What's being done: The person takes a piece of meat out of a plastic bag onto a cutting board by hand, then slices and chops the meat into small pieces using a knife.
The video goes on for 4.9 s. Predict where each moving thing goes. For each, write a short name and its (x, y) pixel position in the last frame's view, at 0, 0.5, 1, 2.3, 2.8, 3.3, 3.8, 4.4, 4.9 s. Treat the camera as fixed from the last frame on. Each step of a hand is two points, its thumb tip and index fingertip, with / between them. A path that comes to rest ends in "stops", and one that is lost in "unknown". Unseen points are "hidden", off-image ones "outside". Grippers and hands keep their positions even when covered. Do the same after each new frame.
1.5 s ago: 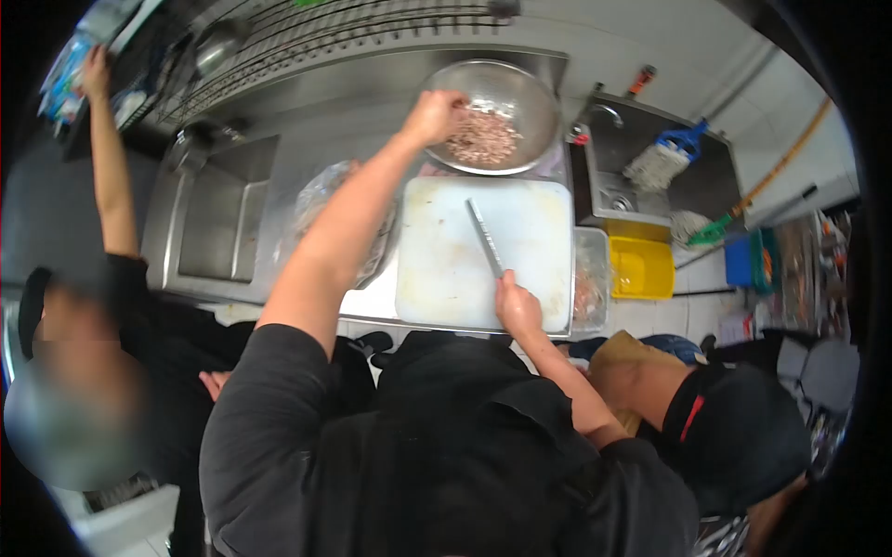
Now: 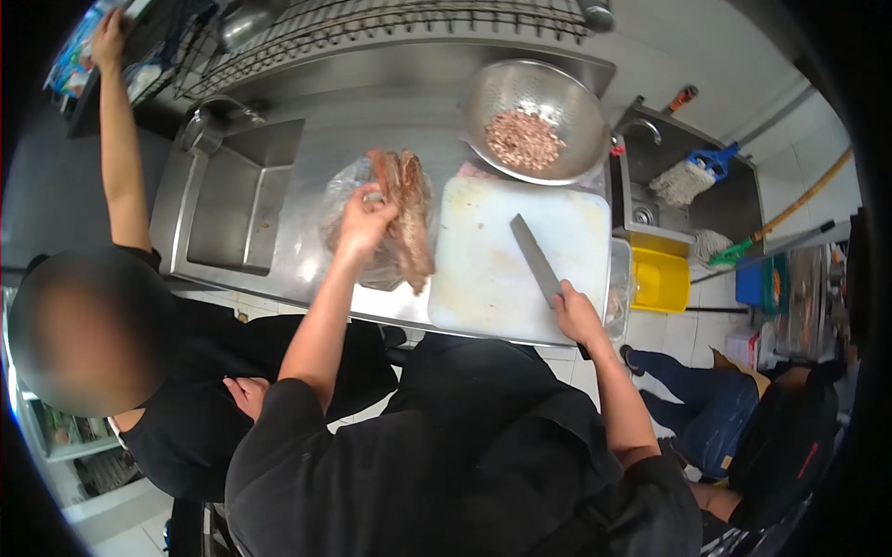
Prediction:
cleaver with dark wooden handle: (539, 265) (560, 277) (541, 291) (508, 294) (504, 290) (507, 284) (561, 280) (553, 263) (556, 257)
long brown strip of meat: (414, 216) (515, 252) (498, 246) (495, 237) (495, 237) (495, 237) (495, 237) (495, 237) (482, 269)
long brown strip of meat: (389, 198) (484, 225) (460, 246) (452, 255) (449, 255) (448, 253) (425, 236) (385, 188) (367, 198)
left hand: (395, 200)/(381, 185) (489, 250)/(492, 214) (486, 284)/(495, 251) (486, 284)/(486, 262) (483, 282)/(484, 261) (474, 281)/(482, 261) (427, 246)/(438, 232) (423, 201)/(433, 180) (463, 236)/(481, 223)
right hand: (554, 294)/(560, 286) (572, 312)/(578, 309) (558, 326)/(565, 327) (522, 326)/(527, 317) (521, 323)/(523, 315) (528, 325)/(530, 316) (585, 314)/(590, 306) (572, 299)/(575, 291) (563, 305)/(569, 298)

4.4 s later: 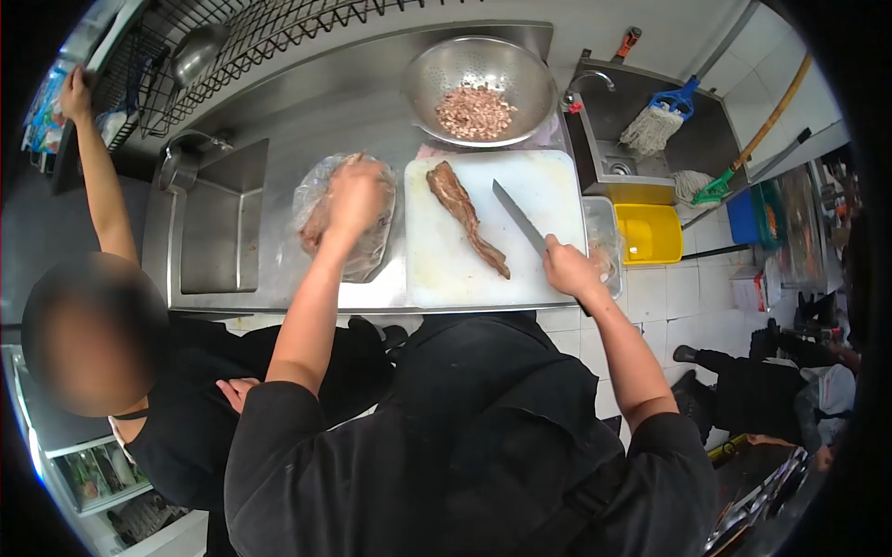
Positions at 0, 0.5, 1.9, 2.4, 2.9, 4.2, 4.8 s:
cleaver with dark wooden handle: (523, 223) (525, 217) (529, 220) (512, 227) (522, 228) (530, 244) (539, 257)
long brown strip of meat: (464, 214) (455, 244) (465, 214) (477, 218) (480, 220) (473, 228) (474, 229)
long brown strip of meat: (348, 184) (333, 196) stops
left hand: (379, 184)/(385, 163) (427, 213)/(443, 198) (491, 256)/(467, 254) (480, 243)/(489, 211) (489, 239)/(491, 208) (515, 249)/(515, 241) (514, 252)/(516, 242)
right hand: (549, 255)/(552, 247) (542, 264)/(547, 255) (548, 265)/(547, 251) (531, 278)/(531, 258) (544, 268)/(545, 259) (565, 283)/(568, 274) (576, 296)/(574, 287)

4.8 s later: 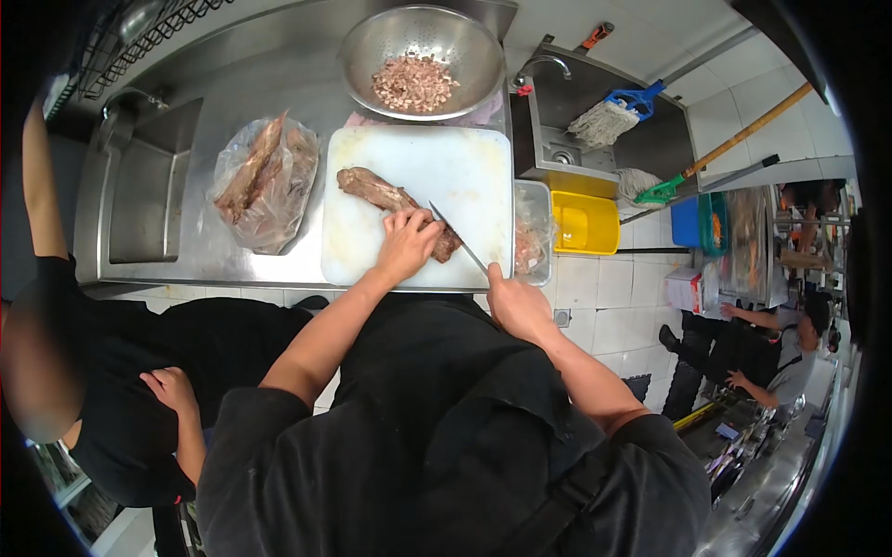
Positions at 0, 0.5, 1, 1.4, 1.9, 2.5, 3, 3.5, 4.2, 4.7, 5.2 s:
cleaver with dark wooden handle: (461, 241) (464, 243) (462, 245) (452, 231) (455, 235) (463, 248) (462, 250) (463, 247) (442, 222) (435, 213) (457, 245)
right hand: (497, 285)/(496, 276) (502, 284)/(500, 276) (496, 291)/(496, 280) (489, 275)/(489, 264) (491, 278)/(488, 265) (499, 292)/(498, 281) (496, 297)/(493, 285) (496, 295)/(496, 283) (469, 267)/(471, 257) (459, 258)/(464, 250) (484, 293)/(490, 284)

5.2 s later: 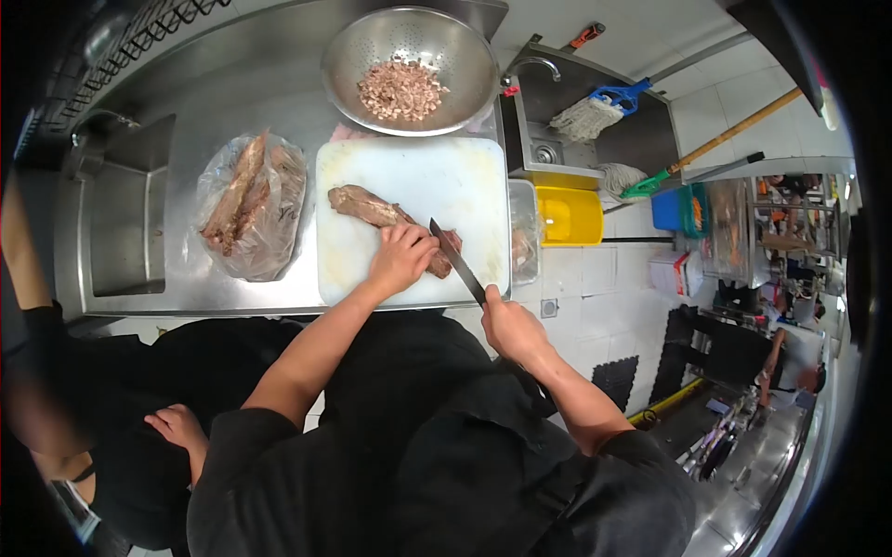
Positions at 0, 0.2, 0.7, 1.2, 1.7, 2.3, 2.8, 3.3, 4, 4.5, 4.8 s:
cleaver with dark wooden handle: (460, 263) (462, 266) (450, 257) (446, 248) (446, 255) (452, 265) (454, 263) (452, 258) (437, 240) (430, 223) (450, 261)
long brown strip of meat: (387, 219) (387, 220) (386, 222) (390, 220) (389, 217) (407, 234) (407, 234) (407, 234) (389, 218) stops
left hand: (433, 248)/(433, 240) (428, 251)/(433, 241) (423, 251)/(431, 240) (428, 248)/(432, 239) (431, 236)/(432, 229) (447, 231)/(444, 232) (443, 227)/(444, 225) (464, 205)/(459, 199) (426, 245)/(428, 235) stops
right hand: (489, 310)/(494, 300) (496, 312)/(499, 304) (478, 306)/(477, 299) (475, 299)/(479, 289) (470, 294)/(471, 284) (473, 302)/(473, 288) (476, 302)/(476, 289) (471, 301)/(475, 289) (464, 290)/(467, 279) (455, 269)/(459, 259) (477, 310)/(479, 300)

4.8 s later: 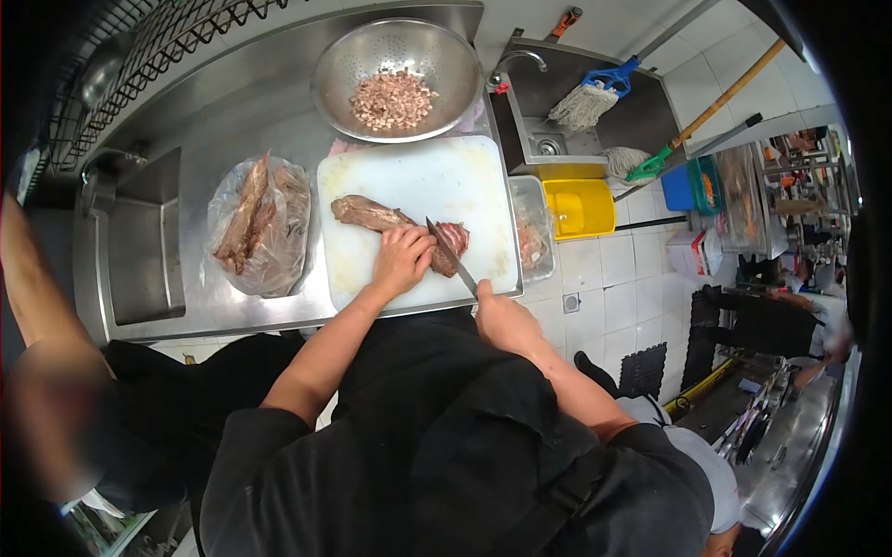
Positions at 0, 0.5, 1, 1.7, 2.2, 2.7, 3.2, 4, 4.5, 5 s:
cleaver with dark wooden handle: (454, 259) (440, 240) (448, 254) (443, 240) (461, 247) (492, 230) (502, 250) (490, 246) (483, 238) (442, 250)
left hand: (431, 246)/(431, 237) (430, 245)/(432, 236) (427, 244)/(429, 237) (425, 239)/(426, 232) (386, 221)/(382, 212) (434, 233)/(436, 228) (452, 251)/(459, 246) (448, 243)/(458, 235) (448, 249)/(457, 245) (421, 244)/(422, 236)
right hand: (486, 305)/(488, 295) (467, 287)/(470, 277) (475, 302)/(480, 294) (467, 281)/(470, 272) (476, 269)/(469, 266) (502, 249)/(497, 246) (515, 273)/(510, 264) (501, 272)/(503, 270) (492, 273)/(499, 268) (470, 298)/(475, 290)

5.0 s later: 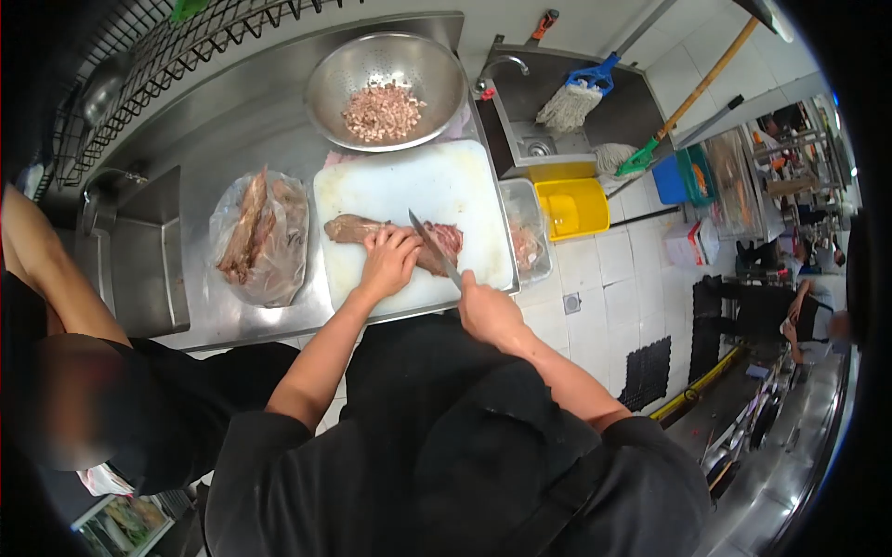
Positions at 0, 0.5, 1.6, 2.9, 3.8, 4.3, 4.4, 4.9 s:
cleaver with dark wooden handle: (436, 251) (435, 251) (451, 242) (434, 248) (426, 244) (447, 247) (448, 245) (469, 236)
left hand: (417, 247)/(417, 239) (417, 248)/(417, 240) (417, 243)/(416, 239) (413, 247)/(412, 242) (414, 244)/(414, 239) (411, 241)/(410, 238) (411, 241)/(410, 238) (417, 224)/(423, 215)
right hand: (467, 296)/(471, 287) (466, 292)/(465, 281) (466, 259)/(461, 257) (464, 289)/(467, 280) (455, 286)/(456, 277) (462, 267)/(458, 265) (464, 266)/(463, 263) (478, 254)/(477, 250)

